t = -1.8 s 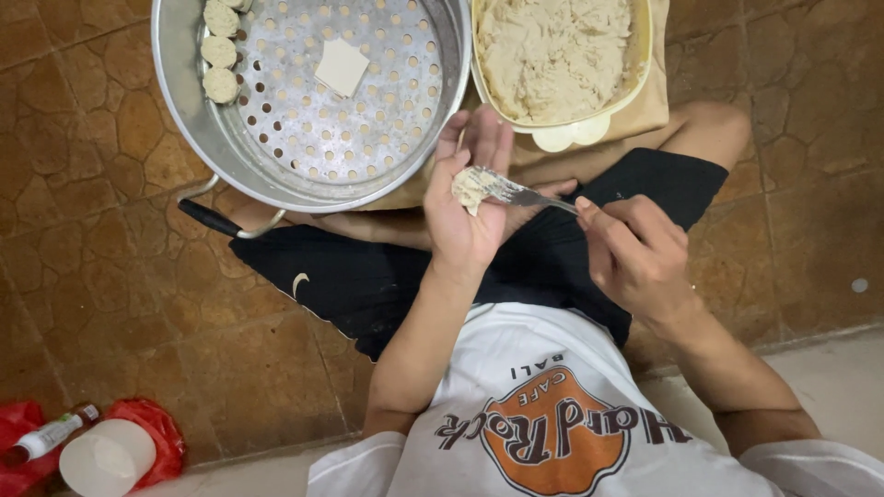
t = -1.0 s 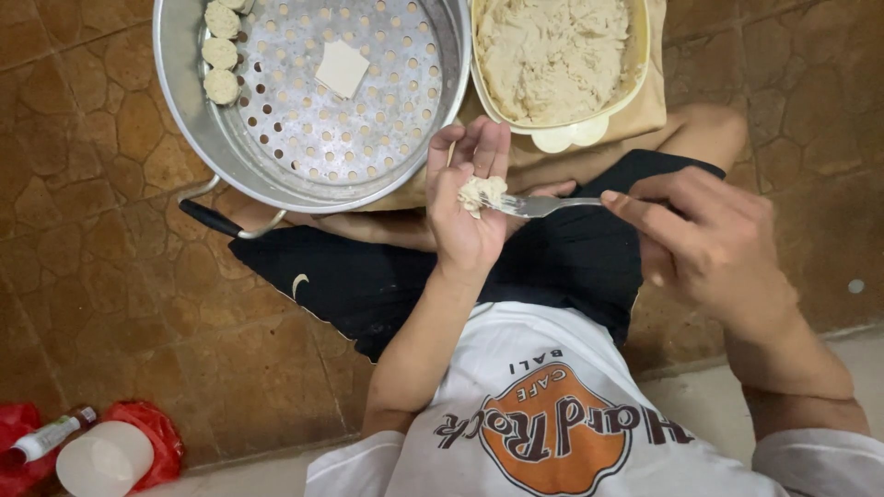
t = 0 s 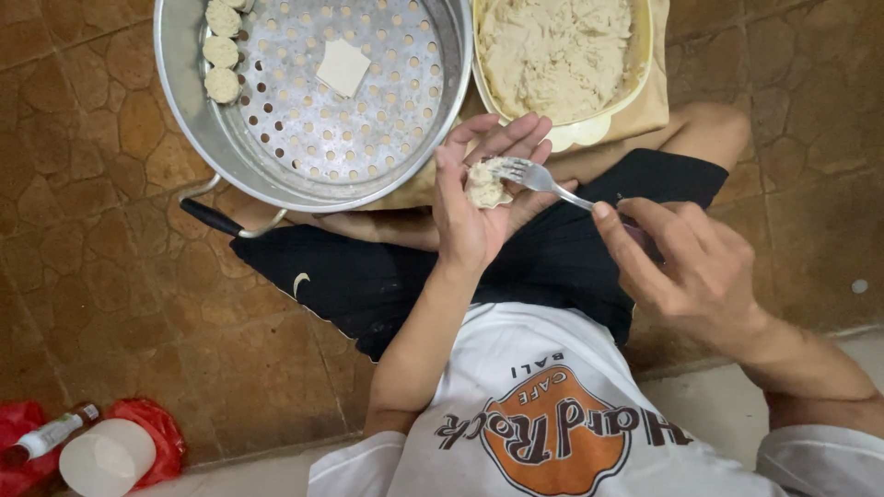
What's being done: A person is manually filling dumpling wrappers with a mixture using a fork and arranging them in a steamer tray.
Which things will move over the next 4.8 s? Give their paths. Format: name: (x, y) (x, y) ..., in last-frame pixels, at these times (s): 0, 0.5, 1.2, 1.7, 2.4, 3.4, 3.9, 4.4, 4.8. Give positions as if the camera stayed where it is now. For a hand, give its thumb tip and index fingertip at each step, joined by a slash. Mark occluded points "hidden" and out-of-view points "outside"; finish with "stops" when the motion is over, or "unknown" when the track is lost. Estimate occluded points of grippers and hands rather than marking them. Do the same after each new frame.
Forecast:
metal fork: (575, 200) (560, 210) (556, 220) (555, 215) (552, 205) (562, 199) (559, 199) (549, 213) (549, 207)
dumpling (wrapper with filling): (486, 184) (480, 196) (472, 202) (473, 201) (460, 188) stops
left hand: (440, 146)/(491, 120) (470, 168)/(470, 125) (466, 169)/(460, 130) (462, 157)/(458, 116) (458, 147)/(487, 109) (455, 160)/(456, 123) (451, 147)/(450, 95) (463, 147)/(449, 104) (453, 154)/(446, 115)
right hand: (633, 226)/(599, 203) (612, 243)/(581, 216) (618, 253)/(571, 213) (625, 247)/(567, 208) (618, 210)/(561, 193) (629, 228)/(576, 186) (633, 214)/(570, 184) (613, 230)/(565, 206) (627, 222)/(563, 194)

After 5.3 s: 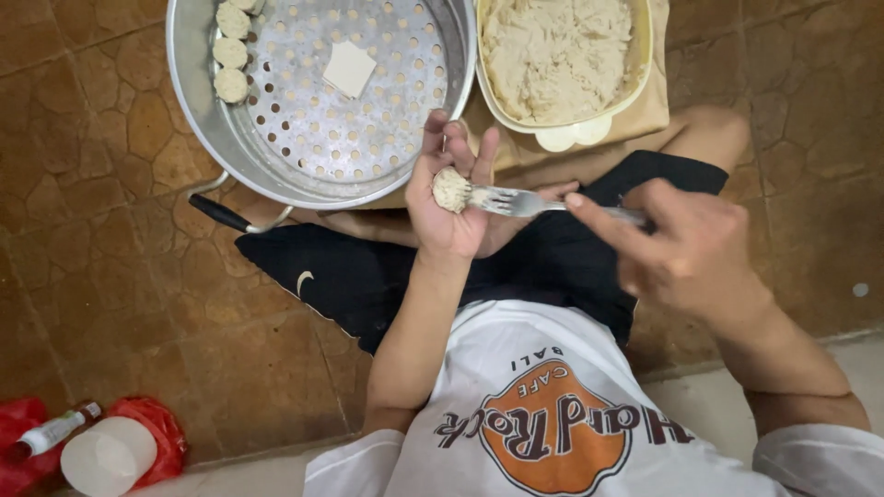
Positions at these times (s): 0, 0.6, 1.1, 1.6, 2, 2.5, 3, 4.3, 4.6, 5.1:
metal fork: (559, 206) (569, 198) (539, 205) (550, 198) (545, 200) (567, 193) (539, 217) (556, 195) (543, 207) (545, 205)
dumpling (wrapper with filling): (452, 189) (453, 184) (466, 185) (465, 188) (460, 186) (455, 190) (463, 193) (463, 184) stops
left hand: (445, 148)/(437, 114) (454, 148)/(455, 108) (464, 150)/(466, 114) (464, 152)/(465, 115) (456, 150)/(457, 115) (455, 151)/(450, 108) (462, 155)/(459, 115) (459, 144)/(463, 96) (462, 146)/(453, 113) (459, 158)/(453, 122)
right hand: (629, 229)/(576, 195) (640, 209)/(582, 183) (609, 225)/(547, 187) (621, 214)/(562, 184) (620, 217)/(557, 183) (639, 206)/(578, 179) (607, 241)/(553, 206) (627, 211)/(567, 181) (606, 235)/(556, 197) (607, 241)/(556, 195)

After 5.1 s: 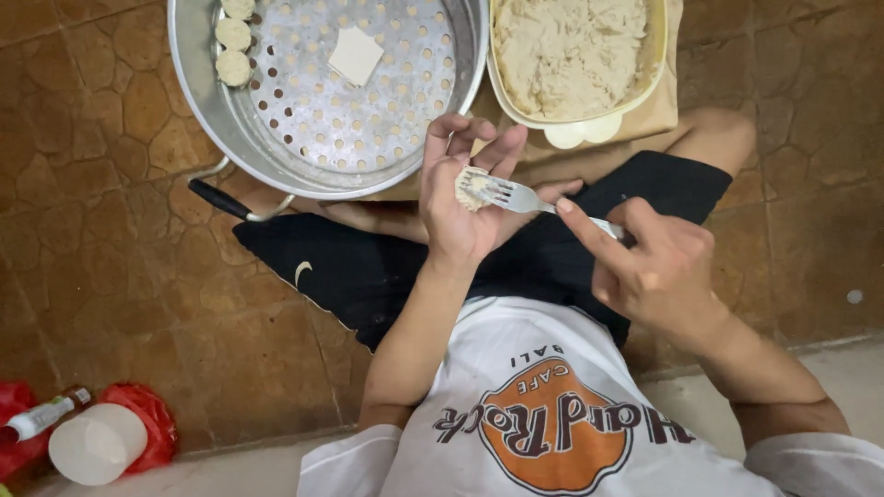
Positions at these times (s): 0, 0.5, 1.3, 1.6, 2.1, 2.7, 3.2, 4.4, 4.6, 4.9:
metal fork: (551, 208) (569, 204) (554, 209) (583, 203) (706, 63) (693, 41) (683, 36) (727, 70) (635, 145) (585, 182)
dumpling (wrapper with filling): (472, 188) (471, 183) (468, 183) (466, 182) (480, 171) (485, 162) (485, 161) (490, 165) (492, 169) (496, 176)
left hand: (466, 160)/(462, 123) (467, 160)/(457, 101) (460, 147)/(456, 109) (460, 147)/(456, 115) (465, 135)/(488, 103) (481, 123)/(510, 84) (476, 126)/(505, 84) (485, 131)/(502, 79) (489, 134)/(500, 79) (488, 139)/(505, 87)
right hand: (613, 247)/(563, 199) (627, 239)/(581, 196) (620, 241)/(566, 201) (644, 229)/(600, 192) (744, 42)/(759, 80) (724, 34)/(730, 24) (709, 29)/(712, 31) (764, 89)/(772, 95) (700, 173)/(680, 162) (635, 203)/(612, 183)

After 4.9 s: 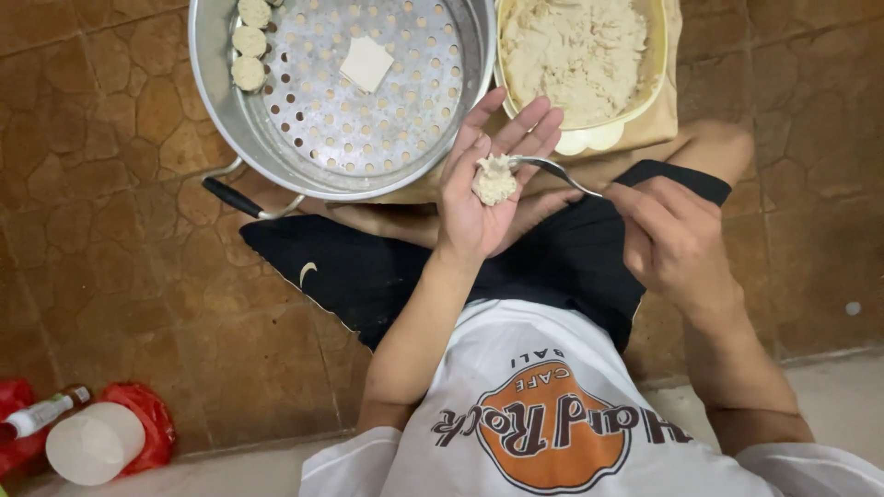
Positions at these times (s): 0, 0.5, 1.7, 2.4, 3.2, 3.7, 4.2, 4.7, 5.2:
metal fork: (580, 186) (575, 191) (586, 200) (593, 192) (569, 208) (573, 212) (600, 210) (584, 212) (581, 212)
dumpling (wrapper with filling): (493, 179) (484, 185) (479, 193) (484, 187) (486, 192) (476, 197) (467, 193) (479, 195) (478, 198)
left hand: (486, 144)/(502, 93) (478, 149)/(485, 98) (461, 151)/(475, 117) (474, 153)/(482, 120) (486, 157)/(483, 117) (481, 171)/(468, 116) (465, 168)/(449, 113) (452, 143)/(472, 108) (480, 165)/(470, 110)
right hand: (628, 208)/(605, 188) (632, 205)/(592, 183) (648, 206)/(613, 189) (646, 203)/(612, 183) (621, 247)/(588, 212) (626, 244)/(595, 211) (652, 245)/(626, 206) (643, 233)/(602, 204) (641, 234)/(597, 204)

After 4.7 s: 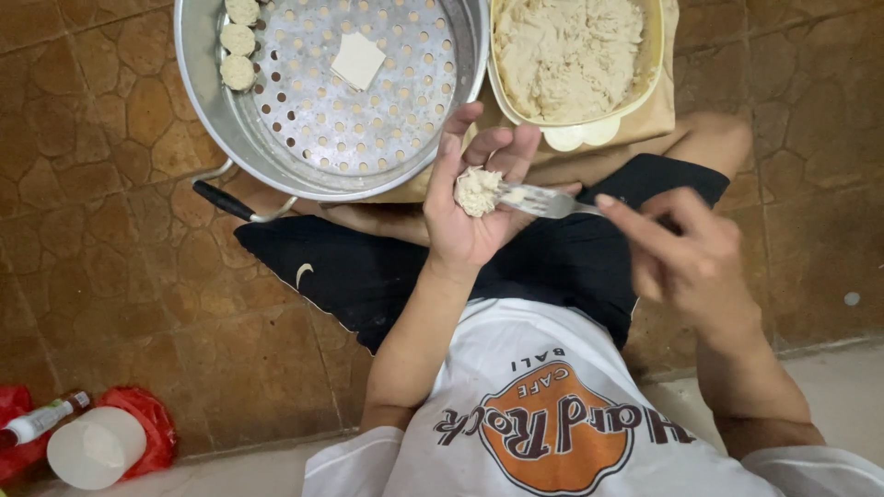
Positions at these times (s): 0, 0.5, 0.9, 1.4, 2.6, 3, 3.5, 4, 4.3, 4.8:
metal fork: (586, 208) (582, 209) (593, 207) (580, 209) (594, 197) (598, 198) (570, 204) (585, 200) (577, 201) (561, 207)
left hand: (450, 139)/(471, 102) (480, 161)/(468, 104) (476, 161)/(464, 113) (482, 161)/(471, 114) (486, 159)/(488, 96) (474, 150)/(464, 102) (468, 144)/(467, 110) (470, 147)/(467, 115) (465, 141)/(480, 87) (478, 156)/(470, 108)
right hand: (645, 230)/(604, 201) (643, 231)/(598, 201) (646, 230)/(602, 200) (642, 223)/(599, 196) (644, 231)/(613, 189) (656, 213)/(617, 185) (632, 222)/(584, 187) (645, 217)/(603, 190) (634, 218)/(595, 188) (617, 228)/(574, 201)

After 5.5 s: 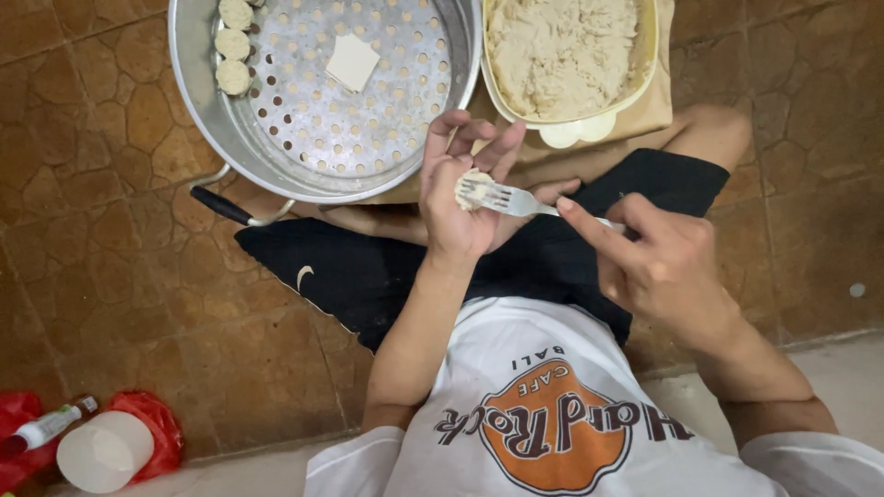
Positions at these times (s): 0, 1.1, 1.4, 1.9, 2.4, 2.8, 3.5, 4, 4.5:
metal fork: (550, 210) (580, 202) (566, 199) (559, 199) (558, 198) (576, 200) (580, 196) (573, 198) (563, 210)
right hand: (614, 235)/(563, 202) (641, 220)/(597, 192) (624, 218)/(581, 189) (620, 220)/(574, 190) (621, 221)/(575, 187) (635, 221)/(592, 190) (636, 214)/(595, 181) (636, 217)/(590, 186) (635, 232)/(584, 200)

